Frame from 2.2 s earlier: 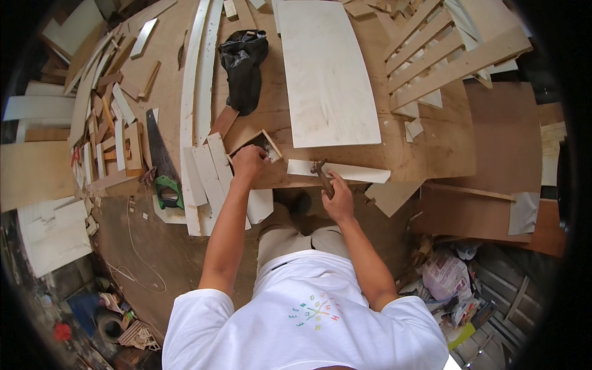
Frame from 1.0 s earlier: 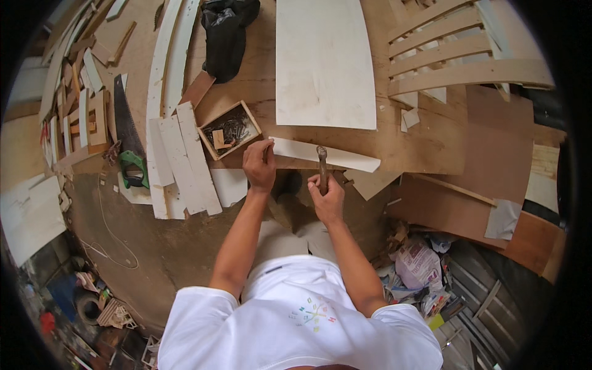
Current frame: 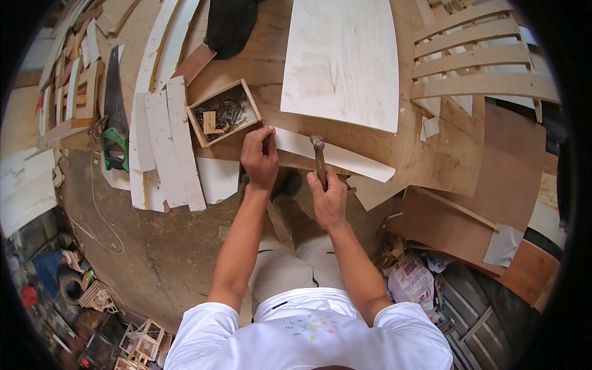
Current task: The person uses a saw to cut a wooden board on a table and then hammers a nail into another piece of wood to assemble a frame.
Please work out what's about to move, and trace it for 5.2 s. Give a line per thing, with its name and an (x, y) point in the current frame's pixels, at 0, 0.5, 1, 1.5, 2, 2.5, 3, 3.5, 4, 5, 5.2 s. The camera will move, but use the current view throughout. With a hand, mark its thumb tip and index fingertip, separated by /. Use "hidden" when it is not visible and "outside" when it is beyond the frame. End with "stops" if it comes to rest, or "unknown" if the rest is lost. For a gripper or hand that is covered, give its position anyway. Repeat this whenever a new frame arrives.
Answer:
hammer with wooden handle: (320, 160) (308, 154) (292, 142) (287, 142) (294, 141) (292, 143) (294, 142) (299, 150) (295, 151) (282, 139) (276, 138)
left hand: (271, 133)/(271, 128) (273, 133)/(270, 127) (276, 134)/(266, 127) (275, 134)/(267, 129) (276, 133)/(272, 129) (275, 133)/(272, 129) (276, 133)/(273, 131) (258, 147)/(254, 138) (241, 119)/(238, 111) (231, 132)/(230, 122) (225, 130)/(225, 119)
right hand: (310, 173)/(314, 177) (304, 171)/(307, 155) (292, 163)/(297, 131) (292, 163)/(296, 131) (297, 161)/(299, 129) (297, 164)/(297, 133) (296, 161)/(296, 132) (294, 166)/(302, 145) (285, 162)/(299, 145) (269, 150)/(285, 136) (264, 150)/(280, 135)

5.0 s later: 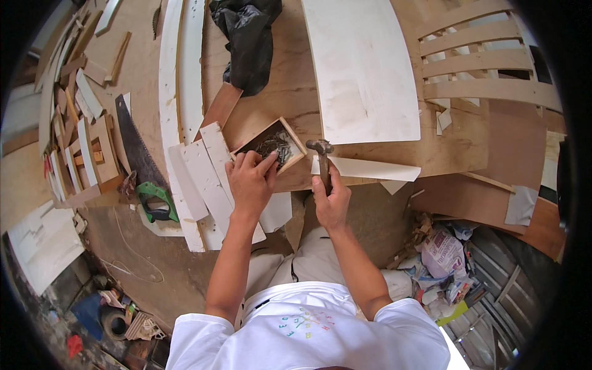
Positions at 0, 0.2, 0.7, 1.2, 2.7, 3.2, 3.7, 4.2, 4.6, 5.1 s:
hammer with wooden handle: (324, 164) (317, 163) (320, 158) (322, 158) (387, 180) (346, 170) (335, 158) (344, 158) (351, 157) (349, 161)
left hand: (274, 165)/(272, 157) (267, 165)/(266, 155) (276, 149)/(276, 144) (272, 149)/(273, 147) (338, 177)/(335, 170) (278, 157)/(275, 150) (265, 147)/(265, 145) (263, 148)/(263, 148) (258, 150)/(259, 145) (271, 149)/(269, 147)
right hand: (315, 177)/(325, 160) (310, 177)/(320, 159) (313, 172)/(321, 157) (313, 170)/(320, 157) (386, 198)/(382, 183) (344, 188)/(343, 169) (329, 174)/(325, 158) (338, 172)/(335, 158) (342, 173)/(342, 158) (344, 176)/(339, 162)

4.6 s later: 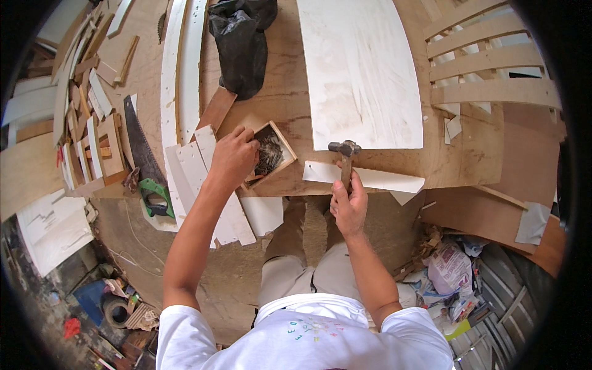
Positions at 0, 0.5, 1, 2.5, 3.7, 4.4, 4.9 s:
hammer with wooden handle: (346, 165) (344, 168) (405, 183) (445, 202) (431, 201) (444, 204) (439, 199)
narrow white wooden strip: (365, 178) (365, 178) (365, 178) (359, 169) (358, 170) (358, 167) (359, 165)
small metal nail: (309, 166) (309, 166) (309, 166) (309, 166) (309, 166) (310, 154) (311, 152)
small metal nail: hidden (263, 149) (367, 189) (417, 177) stops
left hand: (254, 153)/(254, 149) (262, 153)/(260, 151) (366, 192)/(370, 180) (414, 178)/(416, 176) (414, 180)/(418, 177) (409, 191)/(422, 160) (411, 188)/(422, 153)
right hand: (335, 180)/(338, 165) (336, 184)/(334, 169) (399, 197)/(395, 181) (440, 213)/(437, 201) (425, 211)/(435, 193) (434, 216)/(445, 198) (427, 209)/(438, 193)

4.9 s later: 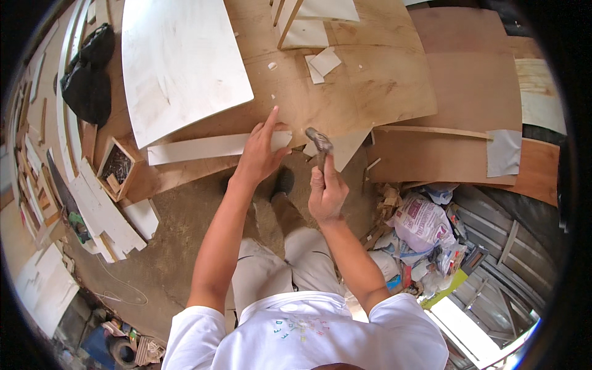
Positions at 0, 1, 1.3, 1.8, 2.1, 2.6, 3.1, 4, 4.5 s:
hammer with wooden handle: (322, 153) (312, 152) (291, 126) (166, 192) (113, 236) (53, 231) (38, 221) (44, 166) (42, 168)
narrow white wooden strip: (218, 146) (229, 147) (207, 171) (156, 261) (119, 287) (64, 262) (45, 251) (39, 192) (36, 194)
small metal nail: (152, 152) (165, 149) (140, 197) (140, 296) (114, 308) (60, 281) (48, 263) (33, 201) (33, 205)
left hand: (289, 151)/(277, 107) (238, 162)/(236, 133) (226, 182)/(218, 155) (172, 257)/(146, 248) (126, 288)/(108, 283) (63, 302)/(60, 295) (46, 269)/(45, 265) (33, 207)/(33, 203) (30, 208)/(32, 205)
right hand: (309, 169)/(316, 146) (301, 168)/(300, 163) (282, 148)/(289, 138) (176, 211)/(173, 195) (124, 250)/(120, 239) (62, 247)/(59, 234) (42, 232)/(40, 220) (43, 176)/(47, 168) (41, 179)/(44, 169)

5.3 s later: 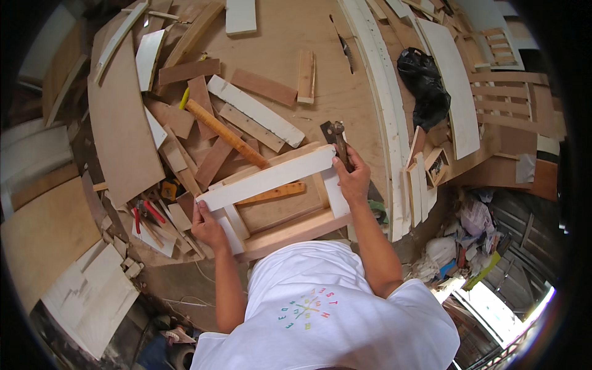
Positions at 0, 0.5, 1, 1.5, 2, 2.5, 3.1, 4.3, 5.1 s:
hammer with wooden handle: (341, 145) (345, 143) (347, 139) (351, 144) (367, 182) (360, 241) (344, 212) (362, 206) (356, 201)
narrow white wooden strip: (268, 179) (268, 179) (269, 177) (270, 174) (274, 213) (288, 254) (279, 228) (304, 220) (300, 212)
rectangular wooden frame with white sides: (278, 201) (277, 204) (279, 205) (279, 204) (284, 241) (292, 273) (285, 248) (306, 240) (303, 232)
small metal nail: (199, 199) (202, 198) (205, 197) (204, 196) (204, 238) (233, 263) (229, 245) (252, 229) (250, 223)
left hand: (200, 202)/(197, 196) (205, 204)/(201, 197) (208, 202)/(202, 194) (206, 202)/(205, 194) (207, 239)/(204, 227) (234, 265)/(230, 255) (227, 242)/(219, 242) (252, 232)/(242, 235) (252, 227)/(240, 233)
right hand: (334, 160)/(338, 147) (338, 158)/(342, 145) (340, 155)/(343, 142) (339, 157)/(343, 148) (349, 199)/(355, 184) (343, 251)/(351, 239) (329, 222)/(336, 215) (355, 212)/(355, 212) (349, 205)/(354, 202)

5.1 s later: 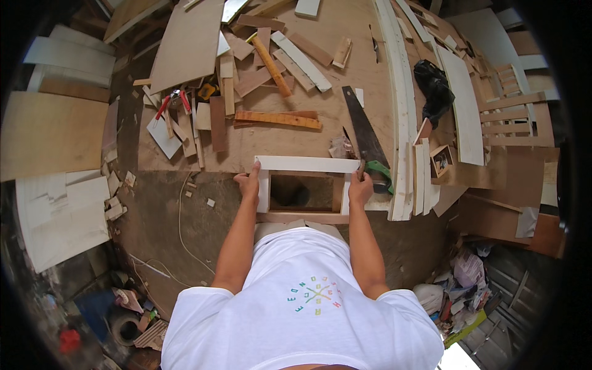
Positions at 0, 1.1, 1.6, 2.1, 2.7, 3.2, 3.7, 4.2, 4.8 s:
hammer with wooden handle: (362, 170) (295, 166) (297, 166) (290, 164) (292, 164) (369, 173) (363, 169) stops
rectangular wooden frame with white sides: (304, 191) (308, 202) (309, 204) (308, 201) (307, 194) stops
small metal nail: (258, 159) (259, 170) (261, 173) (258, 171) (259, 168) (257, 161) (262, 158) (258, 161) (258, 161)
left hand: (259, 163)/(243, 173) (252, 172)/(267, 177) (254, 175)/(267, 180) (251, 174)/(263, 179) (275, 182)/(246, 167) (310, 182)/(309, 151) (316, 181)/(330, 159) (315, 182)/(328, 160) (340, 178)/(348, 159)
right hand: (355, 171)/(360, 172) (295, 179)/(296, 162) (298, 180)/(298, 163) (294, 178)/(292, 161) (294, 177)/(293, 161) (351, 175)/(358, 172) stops

